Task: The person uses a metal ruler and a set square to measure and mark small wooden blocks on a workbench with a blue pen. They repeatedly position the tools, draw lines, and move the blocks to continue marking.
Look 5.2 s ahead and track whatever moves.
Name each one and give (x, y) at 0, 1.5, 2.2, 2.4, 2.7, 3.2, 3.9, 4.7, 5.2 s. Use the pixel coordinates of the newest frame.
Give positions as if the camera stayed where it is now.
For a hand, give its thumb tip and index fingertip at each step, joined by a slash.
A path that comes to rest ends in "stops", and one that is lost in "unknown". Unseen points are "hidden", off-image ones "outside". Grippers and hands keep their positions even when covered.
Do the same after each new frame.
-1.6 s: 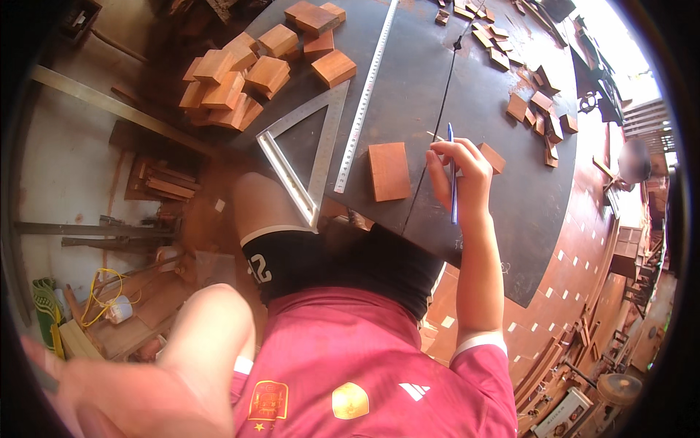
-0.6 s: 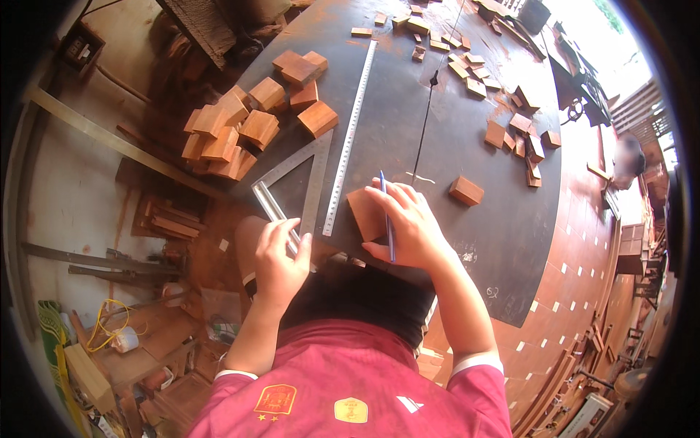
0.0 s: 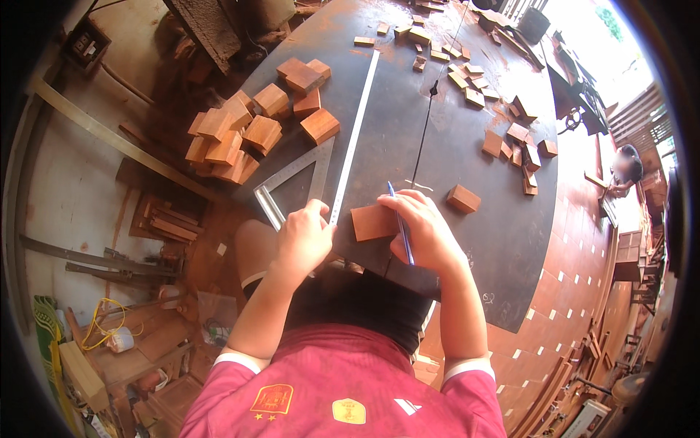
blue pen: (401, 223) (381, 232) (380, 233) (381, 233) (389, 232) (389, 255) (382, 262) stops
long metal ruler: (354, 138) (345, 162) (341, 161) (341, 161) (346, 161) (340, 160) (337, 160) stops
reddish wooden block: (376, 221) (353, 233) stops
left hand: (329, 225)/(323, 215) (332, 250)/(330, 244) stops
right hand: (391, 237)/(388, 197) (365, 260)/(361, 210) (364, 261)/(360, 211) (364, 261)/(360, 211) (365, 247)/(368, 207) (366, 251)/(370, 242) (357, 253)/(370, 253) stops

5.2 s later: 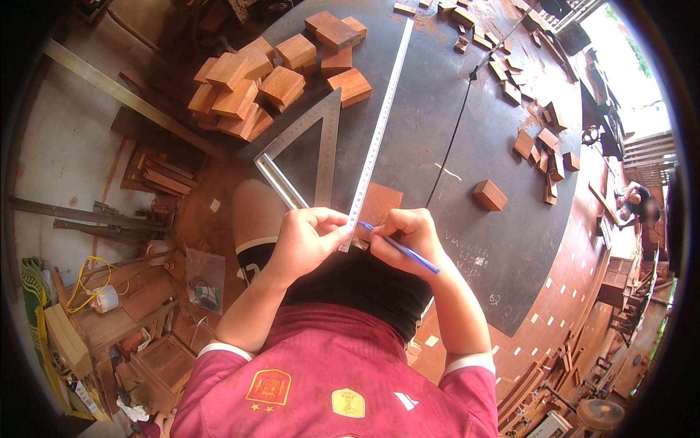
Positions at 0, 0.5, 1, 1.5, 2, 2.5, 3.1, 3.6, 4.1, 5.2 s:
blue pen: (399, 247) (400, 247) (388, 222) (409, 209) (416, 204) (425, 211) stops
metal set square: (305, 155) (305, 155) (305, 155) (305, 166) (333, 190) (347, 195) (353, 198) stops
reddish wooden block: (378, 212) (378, 212) (375, 216) (388, 212) (393, 198) stops
left hand: (348, 228)/(346, 222) (350, 228)/(348, 221) (290, 188)/(276, 182) (294, 202)/(289, 200) (302, 233)/(300, 203) (321, 240)/(316, 217) (339, 245)/(332, 229) (339, 244)/(330, 216) (340, 244)/(333, 227) (341, 251)/(329, 223)
right hand: (371, 236)/(385, 239) (373, 235)/(385, 235) (373, 247)/(374, 197) (386, 235)/(403, 183) (386, 221)/(411, 180) (408, 194)/(416, 183) (403, 196)/(414, 200) stops

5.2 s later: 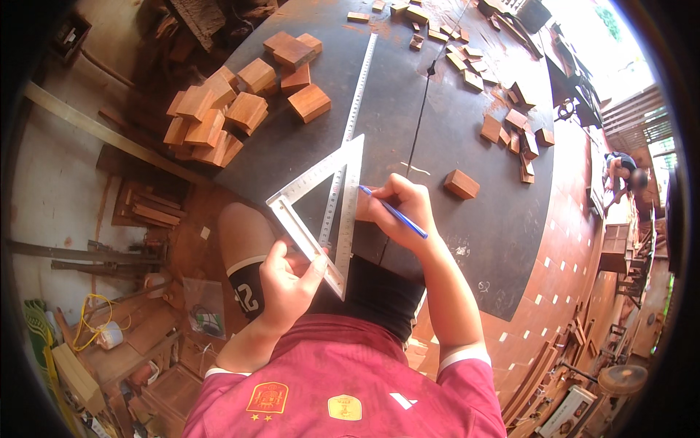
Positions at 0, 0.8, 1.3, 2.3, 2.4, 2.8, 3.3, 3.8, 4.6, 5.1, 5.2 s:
blue pen: (393, 211) (415, 211) (428, 201) (429, 201) (426, 200) (422, 201) (457, 187) (532, 114) (529, 107) (473, 165) (443, 178)
metal set square: (324, 211) (296, 198) (298, 182) (294, 176) stops
reddish wooden block: (364, 205) (364, 205) (364, 205) (307, 89) (295, 76) (281, 84) stops
orange-brown wooden block: (522, 95) (522, 95) (522, 95) (522, 95) (522, 95) (522, 95) (522, 95) (522, 95) (521, 97) (437, 135) (402, 148)
left hand: (321, 259)/(307, 234) (290, 241)/(283, 230) (286, 218)/(261, 187) (302, 110)/(287, 70) (287, 92)/(270, 53) (267, 167)/(245, 130) (260, 159)/(252, 144) (256, 162)/(250, 148) (260, 166)/(254, 152) (267, 162)/(257, 145) (274, 165)/(262, 145)
right hand: (372, 198)/(381, 200) (390, 197)/(396, 202) (406, 179)/(411, 182) (411, 176)/(418, 182) (408, 176)/(415, 182) (410, 174)/(416, 178) (443, 157)/(438, 160) (521, 108)/(532, 108) (515, 101)/(531, 102) (439, 159)/(464, 138) (407, 177)/(435, 152)

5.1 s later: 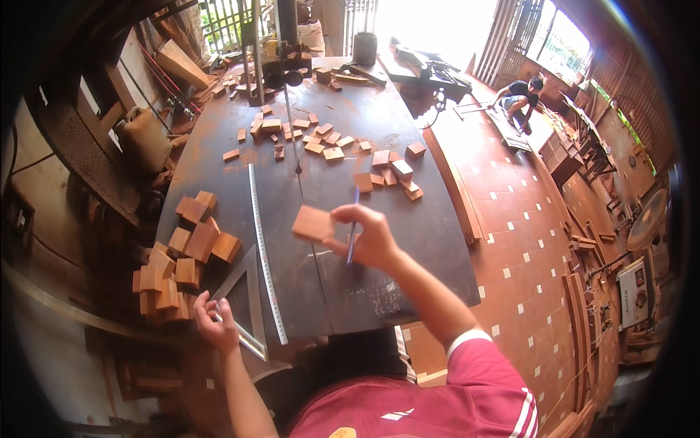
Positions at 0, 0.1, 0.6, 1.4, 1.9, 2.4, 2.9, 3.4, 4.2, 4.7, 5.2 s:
blue pen: (353, 226) (335, 250) (325, 285) (312, 300) (314, 299) (314, 301) (314, 302) (327, 294) (331, 318) stops
orange-brown wooden block: (314, 224) (294, 249) (301, 301) (300, 309) stops
left hand: (221, 302)/(207, 293) (226, 302)/(210, 292) (287, 332)/(272, 321) (295, 347)/(289, 342) (296, 341)/(302, 346) (298, 339)/(303, 342) (298, 337)/(303, 338) stops
right hand: (326, 238)/(336, 212) (310, 266)/(319, 237) (322, 303)/(308, 284) (316, 326)/(290, 296) (317, 324)/(291, 295) (319, 327)/(291, 298) (319, 331)/(291, 300) (309, 308)/(299, 288) (308, 323)/(313, 318) stops

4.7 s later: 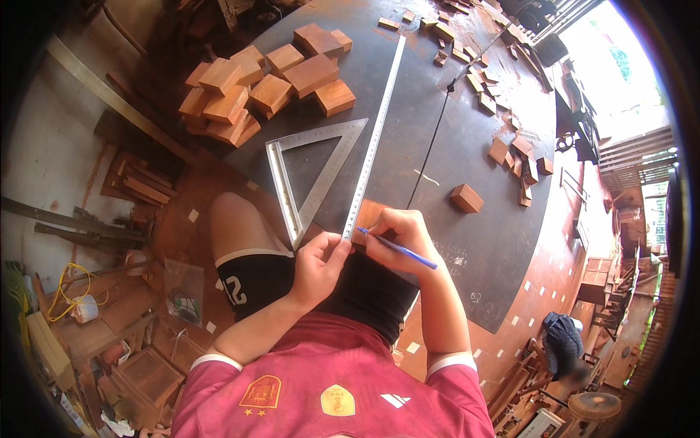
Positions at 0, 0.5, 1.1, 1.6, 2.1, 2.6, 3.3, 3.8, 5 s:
blue pen: (397, 249) (396, 247) (396, 248) (396, 248) (400, 239) (398, 238) (398, 238) (398, 239) (396, 231)
right hand: (369, 238)/(381, 238) (369, 238)/(380, 239) (368, 240)/(380, 240) (368, 239)/(381, 239) (373, 223)/(384, 224) (370, 225)/(382, 226) (370, 226)/(382, 225) (370, 227)/(381, 226) (372, 214)/(384, 219)

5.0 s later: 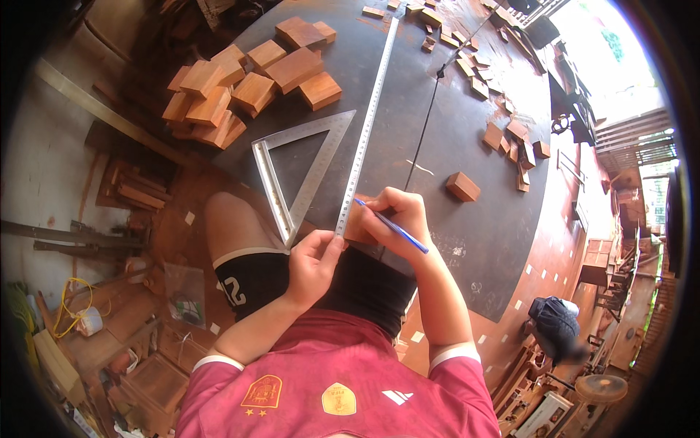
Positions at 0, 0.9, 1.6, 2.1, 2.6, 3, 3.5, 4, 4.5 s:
blue pen: (390, 224) (389, 209) stops
metal set square: (297, 166) (297, 166) (313, 197) (329, 195) (334, 199) stops
orange-brown wooden block: (361, 219) (371, 210) (375, 199) stops
left hand: (339, 239)/(341, 240) (257, 218)/(267, 212) (307, 252)/(311, 236) (319, 245)/(323, 241) (327, 250)/(330, 247) stops
right hand: (365, 209)/(378, 212) (362, 240)/(376, 183) (370, 222)/(387, 179) (372, 223)/(387, 182) stops

